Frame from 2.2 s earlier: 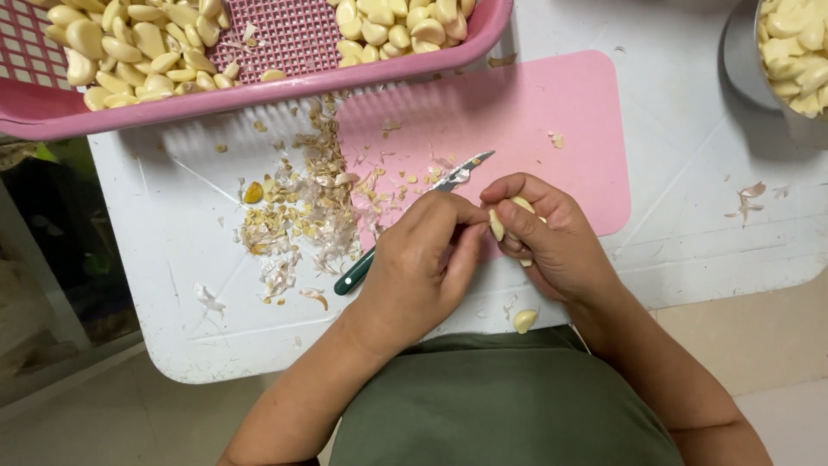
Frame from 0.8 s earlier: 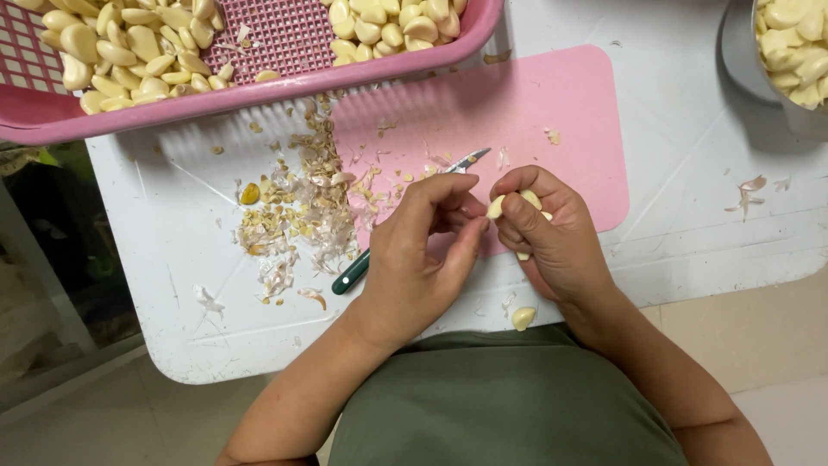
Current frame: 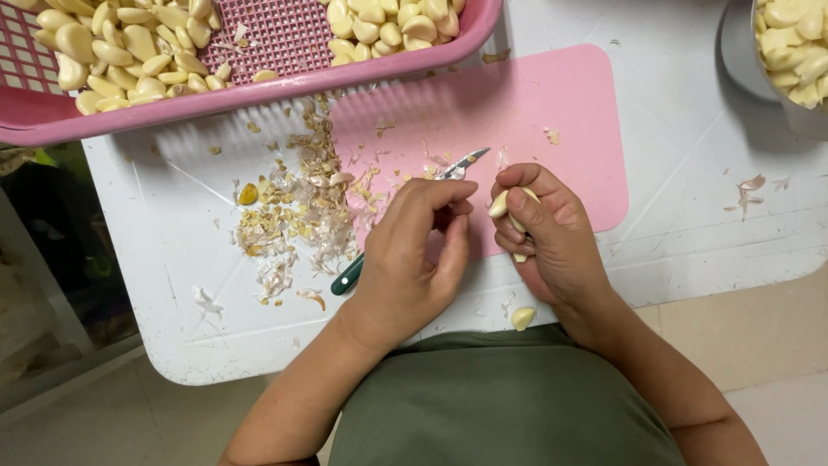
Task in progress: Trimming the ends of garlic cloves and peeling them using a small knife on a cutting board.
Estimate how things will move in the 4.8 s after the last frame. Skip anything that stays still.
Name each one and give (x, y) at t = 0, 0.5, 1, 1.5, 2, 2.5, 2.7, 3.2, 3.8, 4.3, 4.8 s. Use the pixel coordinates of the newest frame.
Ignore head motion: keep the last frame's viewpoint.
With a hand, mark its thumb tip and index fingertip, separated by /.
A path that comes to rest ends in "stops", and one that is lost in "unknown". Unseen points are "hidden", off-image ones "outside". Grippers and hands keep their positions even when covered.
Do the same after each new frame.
small handful of garlic cloves: (515, 207) (513, 212) (603, 208) (593, 212) (554, 212) (540, 209) (538, 210) (530, 211) (532, 207) (518, 209) (516, 202)
single garlic clove: (523, 317) (523, 317) (509, 283) (494, 247) (479, 208) (463, 215) (456, 217) (442, 214) (432, 217) hidden hidden
left hand: (459, 215)/(467, 189) (472, 219)/(469, 181) (532, 319)/(543, 319) (526, 299)/(535, 296) (502, 214)/(511, 197) (502, 209)/(507, 202) (499, 212)/(499, 210) (485, 209)/(489, 210) (474, 210)/(474, 214) (469, 208)/(461, 218) (467, 209)/(460, 219)
right hand: (511, 193)/(502, 183) (504, 197)/(504, 200) (597, 178)/(592, 179) (598, 184)/(562, 167) (560, 186)/(529, 178) (528, 205)/(508, 191) (525, 206)/(511, 196) (518, 199)/(506, 198) (495, 207)/(501, 192) (478, 210)/(486, 195) (482, 198)/(479, 193)

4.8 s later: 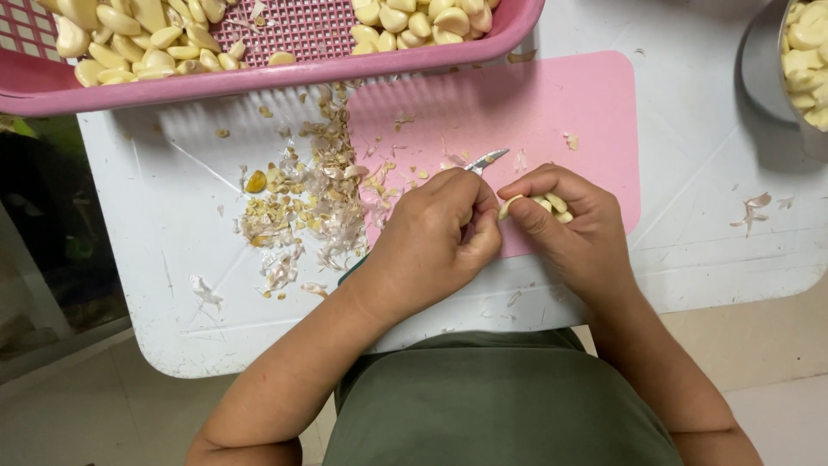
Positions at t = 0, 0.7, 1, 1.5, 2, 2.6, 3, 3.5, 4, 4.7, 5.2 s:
left hand: (492, 210)/(485, 220) (492, 213)/(485, 218) (483, 206)/(485, 214) (497, 210)/(495, 209) (490, 205)/(484, 209) (489, 193)/(488, 205) (506, 209)/(507, 211) (499, 207)/(497, 211) (493, 206)/(486, 212) (494, 203)/(485, 210) (487, 200)/(479, 206)
right hand: (507, 200)/(502, 195) (520, 196)/(503, 199) (528, 196)/(509, 193) (516, 197)/(508, 185) (512, 199)/(503, 187) (530, 190)/(519, 181) (524, 191)/(521, 181) (508, 196)/(511, 183) (501, 201)/(503, 189) (502, 205)/(498, 181) (512, 204)/(504, 178)

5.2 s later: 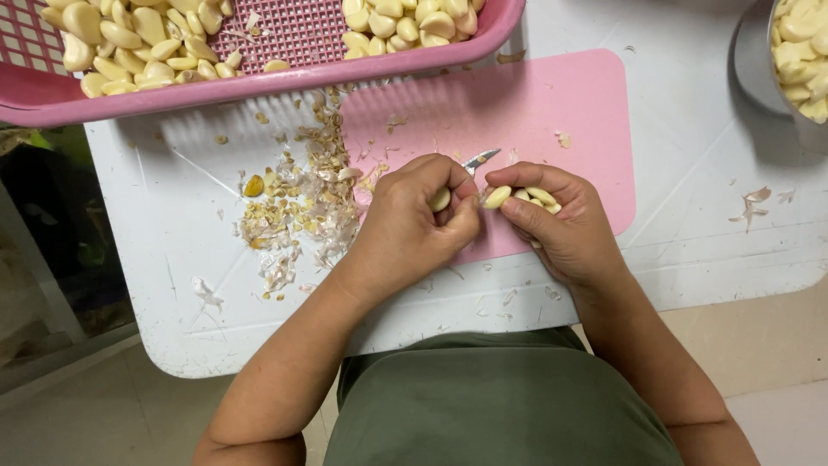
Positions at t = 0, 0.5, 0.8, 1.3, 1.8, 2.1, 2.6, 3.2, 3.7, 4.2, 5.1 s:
small handful of garlic cloves: (525, 199) (538, 197) (515, 192) (473, 186) outside hidden hidden hidden hidden hidden hidden
single garlic clove: (441, 199) (438, 176) (436, 161) hidden hidden hidden hidden hidden hidden hidden hidden
left hand: (473, 199)/(466, 204) (443, 168)/(452, 164) (414, 148)/(430, 119) (384, 148)/(416, 117) (368, 150)/(350, 165) (335, 147)/(336, 99) (339, 147)/(347, 105) (337, 146)/(338, 103) (312, 139)/(313, 100) (309, 134)/(314, 94) (326, 145)/(328, 110)
right hand: (501, 202)/(493, 177) (535, 188)/(511, 163) (537, 159)/(512, 146) (505, 150)/(476, 132) outside outside outside outside outside outside outside

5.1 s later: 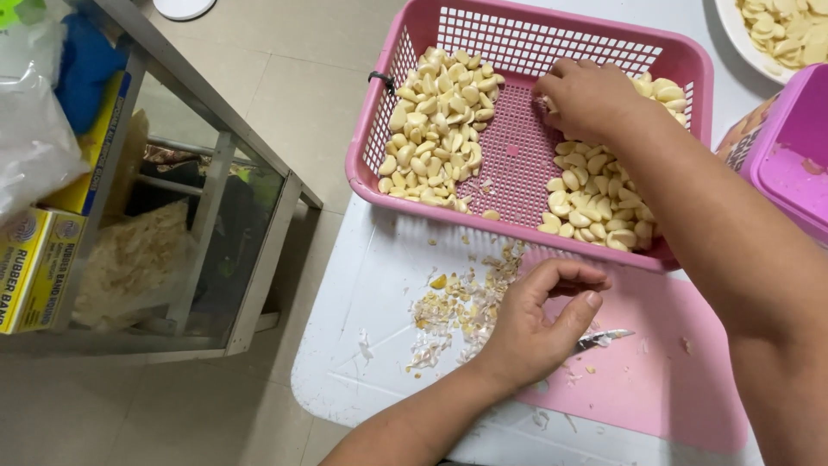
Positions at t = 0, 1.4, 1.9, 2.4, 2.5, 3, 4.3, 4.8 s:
large handful of garlic cloves: (422, 181) (446, 172) (447, 176) (446, 174) (447, 175) (447, 173) (439, 151) (449, 140)
left hand: (597, 297)/(601, 277) (426, 167)/(407, 144) (420, 189)/(414, 146) (422, 180)/(416, 147) (426, 176)/(418, 150) (435, 167)/(421, 153) (439, 139)/(419, 135) (447, 118)/(427, 112)
right hand: (542, 120)/(537, 94) (452, 207)/(459, 169) (451, 214)/(449, 180) (426, 212)/(450, 160) (427, 213)/(447, 166) (432, 213)/(444, 163) (432, 215)/(434, 153) (435, 196)/(438, 129)

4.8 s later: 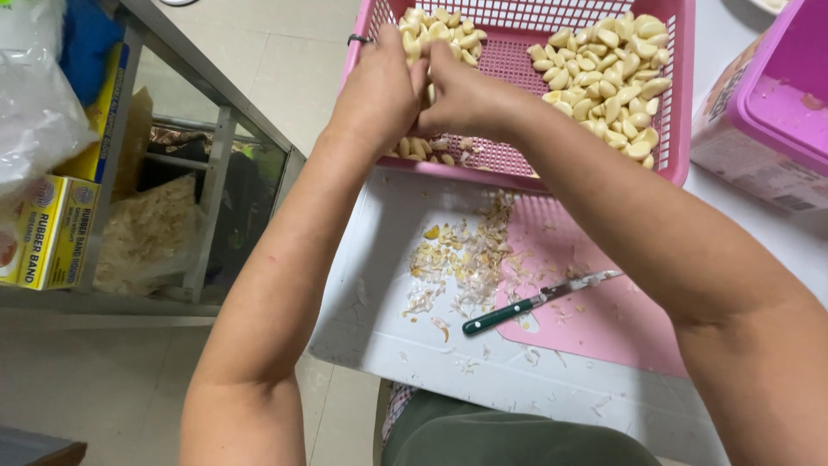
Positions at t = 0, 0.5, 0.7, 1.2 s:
large handful of garlic cloves: (424, 84) (698, 217) (728, 283) (726, 288)
left hand: (421, 62)/(402, 59) (697, 215)/(680, 201) (724, 276)/(703, 256) (711, 270)/(703, 247)
right hand: (412, 137)/(413, 74) (649, 273)/(682, 196) (681, 324)/(717, 262) (738, 317)/(768, 263)

